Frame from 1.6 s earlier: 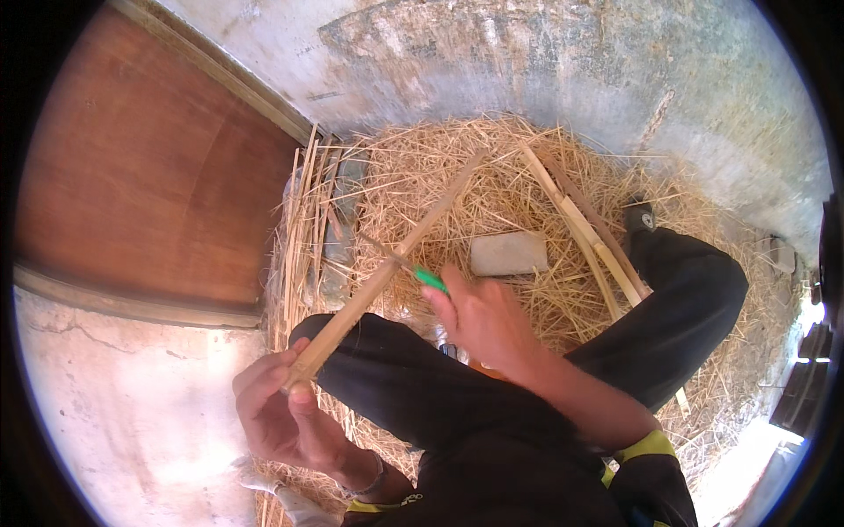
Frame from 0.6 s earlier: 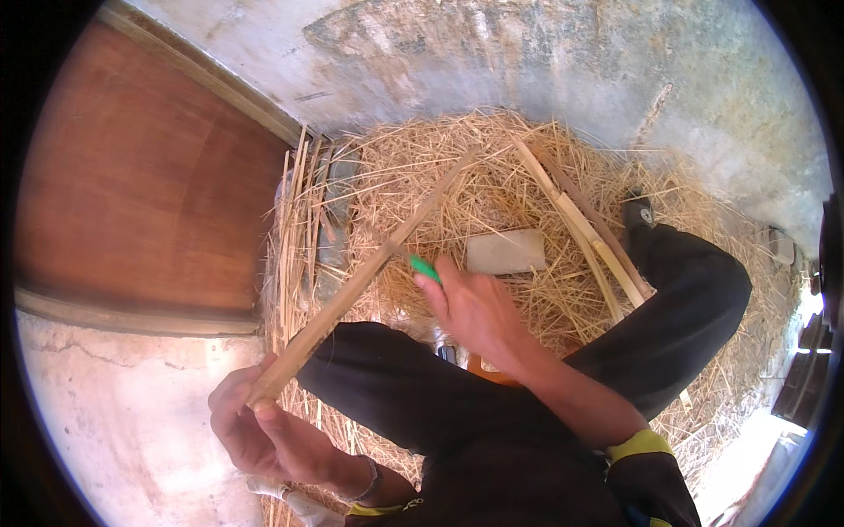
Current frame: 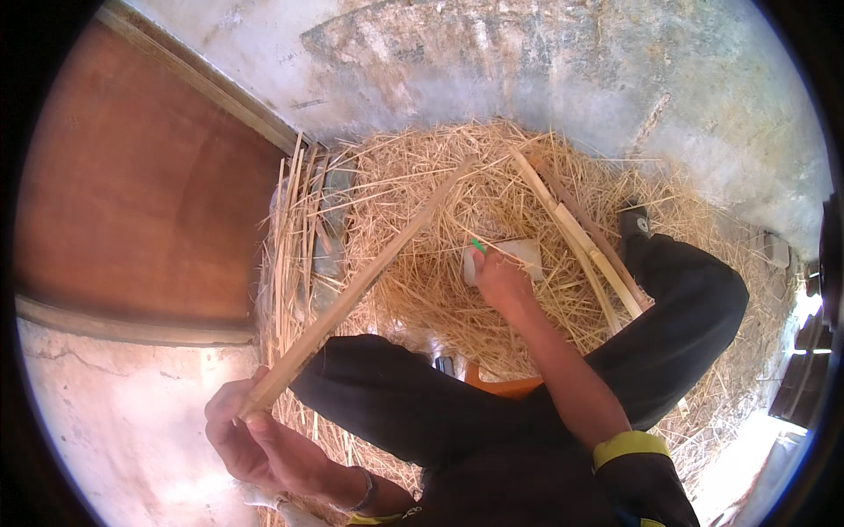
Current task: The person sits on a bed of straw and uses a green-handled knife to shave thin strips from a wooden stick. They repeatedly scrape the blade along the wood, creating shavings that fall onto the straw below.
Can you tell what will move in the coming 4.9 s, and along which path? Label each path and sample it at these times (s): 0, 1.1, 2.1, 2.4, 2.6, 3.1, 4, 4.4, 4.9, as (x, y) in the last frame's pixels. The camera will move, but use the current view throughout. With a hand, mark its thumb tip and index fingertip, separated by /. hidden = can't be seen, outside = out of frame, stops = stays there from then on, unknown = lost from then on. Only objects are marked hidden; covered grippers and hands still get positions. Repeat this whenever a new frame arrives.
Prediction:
green-handled knife: (475, 242) (381, 354) (429, 283) (387, 314) (351, 313) (383, 314) (425, 250) (384, 250) (422, 243)
long flat bamboo stick: (363, 283) (373, 307) (383, 291) (387, 289) (362, 285) (354, 292) (360, 286) (350, 271) (347, 280)
left hand: (250, 424)/(231, 393) (308, 419)/(285, 402) (294, 422)/(266, 399) (287, 417)/(265, 396) (261, 394)/(245, 376) (253, 402)/(238, 381) (251, 405)/(240, 385) (234, 381)/(231, 369) (239, 387)/(237, 374)
right hand: (475, 252)/(489, 264) (394, 389)/(425, 380) (427, 317)/(444, 313) (395, 344)/(418, 337) (374, 332)/(396, 325) (393, 331)/(416, 324) (429, 268)/(445, 270) (400, 269)/(418, 268) (429, 264)/(446, 262)

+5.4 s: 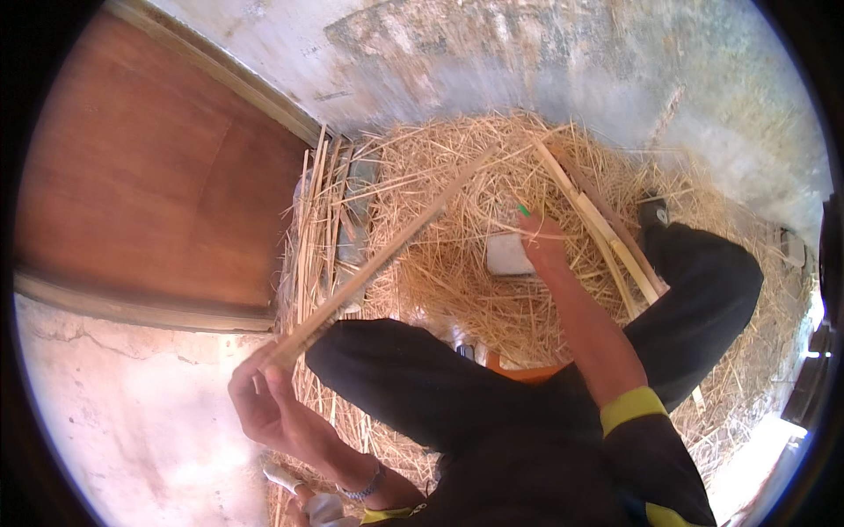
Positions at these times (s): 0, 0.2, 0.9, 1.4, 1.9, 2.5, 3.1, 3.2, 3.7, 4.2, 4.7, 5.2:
green-handled knife: (521, 208) (508, 247) (495, 292) (412, 338) (426, 312) (403, 329) (400, 322) (398, 317) (411, 316) (435, 339) (406, 297) (488, 260)
long flat bamboo stick: (380, 260) (375, 257) (402, 276) (416, 277) (418, 272) (411, 270) (411, 267) (408, 266) (392, 273) (389, 267) (407, 264) (397, 259)
left hand: (263, 362)/(258, 349) (261, 356)/(261, 343) (313, 379)/(298, 372) (338, 383)/(317, 378) (331, 383)/(312, 379) (308, 374)/(305, 374) (310, 366)/(305, 366) (307, 362)/(304, 362) (300, 355)/(295, 357) (284, 346)/(283, 352) (315, 341)/(302, 350) (276, 347)/(283, 360)
right hand: (512, 223)/(523, 227) (510, 248)/(523, 258) (499, 331)/(520, 328) (422, 376)/(448, 360) (434, 343)/(459, 333) (419, 351)/(439, 340) (411, 344)/(430, 331) (413, 338)/(431, 326) (417, 328)/(434, 317) (429, 359)/(448, 343) (419, 317)/(439, 308) (487, 281)/(500, 280)

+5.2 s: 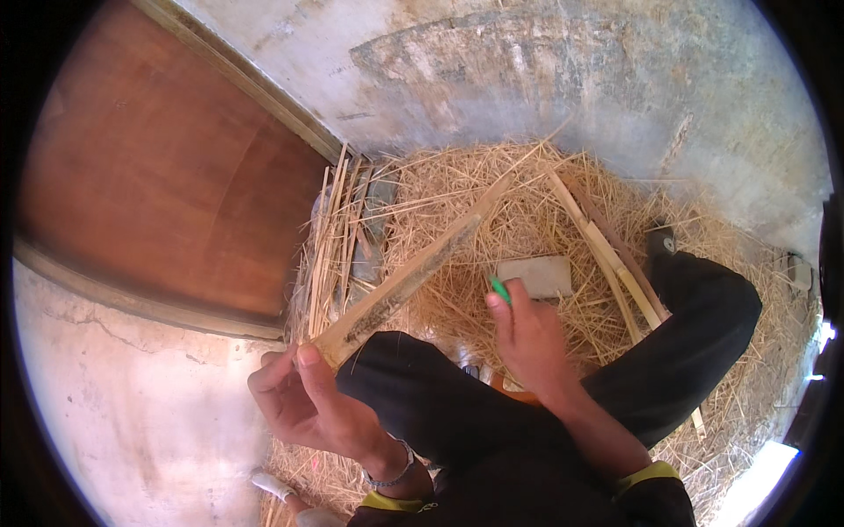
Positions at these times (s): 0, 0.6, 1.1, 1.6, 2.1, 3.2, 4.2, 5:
green-handled knife: (494, 282) (446, 288) (450, 298) (440, 267) (486, 259) (463, 299) (452, 291) (398, 337)
long flat bamboo stick: (409, 275) (417, 279) (420, 284) (415, 282) (421, 279) (438, 276) (429, 271) (425, 279)
left hand: (294, 346)/(298, 358) (313, 348)/(310, 358) (306, 357)/(306, 368) (312, 348)/(308, 359) (310, 356)/(302, 364) (350, 377)/(325, 360) (337, 370)/(320, 359) (343, 358)/(329, 351)
right hand: (492, 302)/(504, 301) (457, 299)/(470, 295) (455, 319)/(472, 313) (448, 287)/(463, 282) (487, 274)/(498, 276) (460, 317)/(478, 314) (456, 309)/(474, 308) (415, 348)/(442, 340)

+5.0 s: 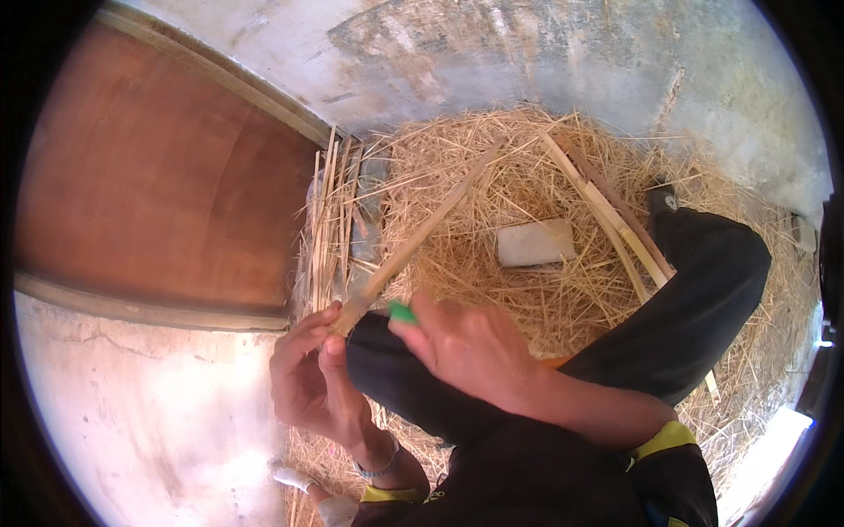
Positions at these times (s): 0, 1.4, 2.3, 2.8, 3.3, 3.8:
green-handled knife: (393, 310) (470, 253) (405, 318) (430, 320) (420, 323) (467, 272)
long flat bamboo stick: (413, 244) (415, 250) (436, 252) (430, 267) (440, 256) (408, 264)
left hand: (334, 335)/(319, 329) (343, 344)/(324, 339) (354, 353)/(342, 347) (343, 387)/(326, 382) (372, 372)/(354, 366) (341, 367)/(327, 363)
right hand: (412, 319)/(439, 310) (476, 268)/(492, 268) (420, 335)/(446, 322) (448, 341)/(469, 329) (429, 343)/(463, 334) (470, 299)/(492, 298)

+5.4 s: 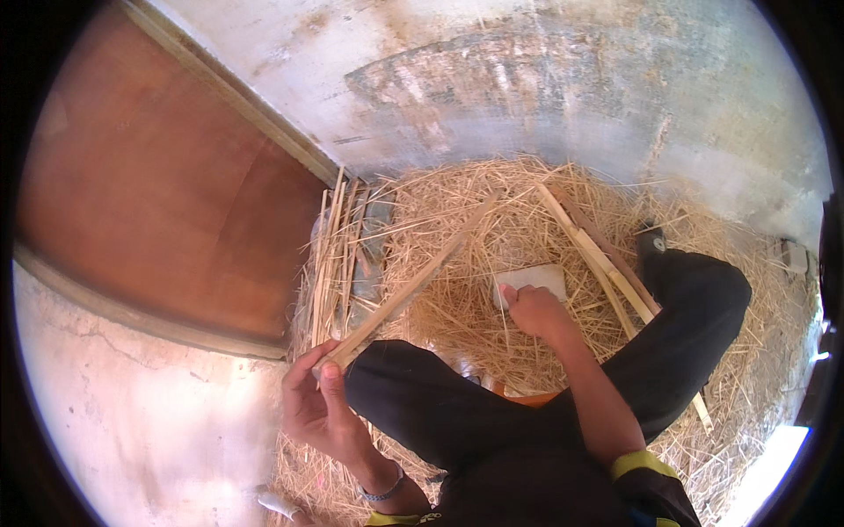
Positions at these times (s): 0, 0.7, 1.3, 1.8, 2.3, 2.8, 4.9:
green-handled knife: (501, 286) (398, 316) (398, 317) (427, 298) (420, 302) (478, 248) (501, 314)
long flat bamboo stick: (413, 285) (415, 282) (407, 286) (419, 278) (417, 276) (424, 270) (356, 372)
left hand: (324, 362)/(314, 350) (332, 359)/(332, 345) (331, 356)/(331, 346) (334, 356)/(336, 347) (327, 358)/(330, 345) (325, 356)/(327, 341) (76, 409)/(76, 372)
right hand: (509, 288)/(522, 304) (412, 331)/(432, 328) (411, 327)/(432, 324) (425, 315)/(445, 316) (435, 307)/(454, 308) (473, 259)/(486, 267) (502, 322)/(513, 334)

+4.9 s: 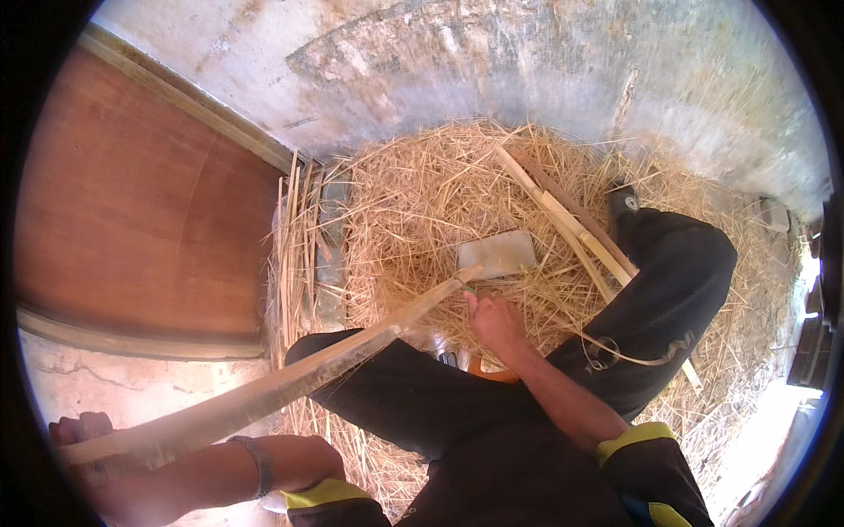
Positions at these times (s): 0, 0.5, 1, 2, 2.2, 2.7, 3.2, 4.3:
green-handled knife: (467, 289) (505, 293) (471, 266) (355, 386) (367, 385) (441, 321) (427, 281) (374, 366)
long flat bamboo stick: (310, 373) (297, 329) (288, 286) (362, 328) (361, 333) (351, 343) (356, 325) (359, 330)
right hand: (468, 298)/(481, 308) (502, 297)/(508, 303) (478, 266)/(483, 287) (361, 404)/(399, 391) (369, 403)/(404, 389) (442, 341)/(462, 337) (430, 296)/(453, 297) (382, 388)/(413, 374)

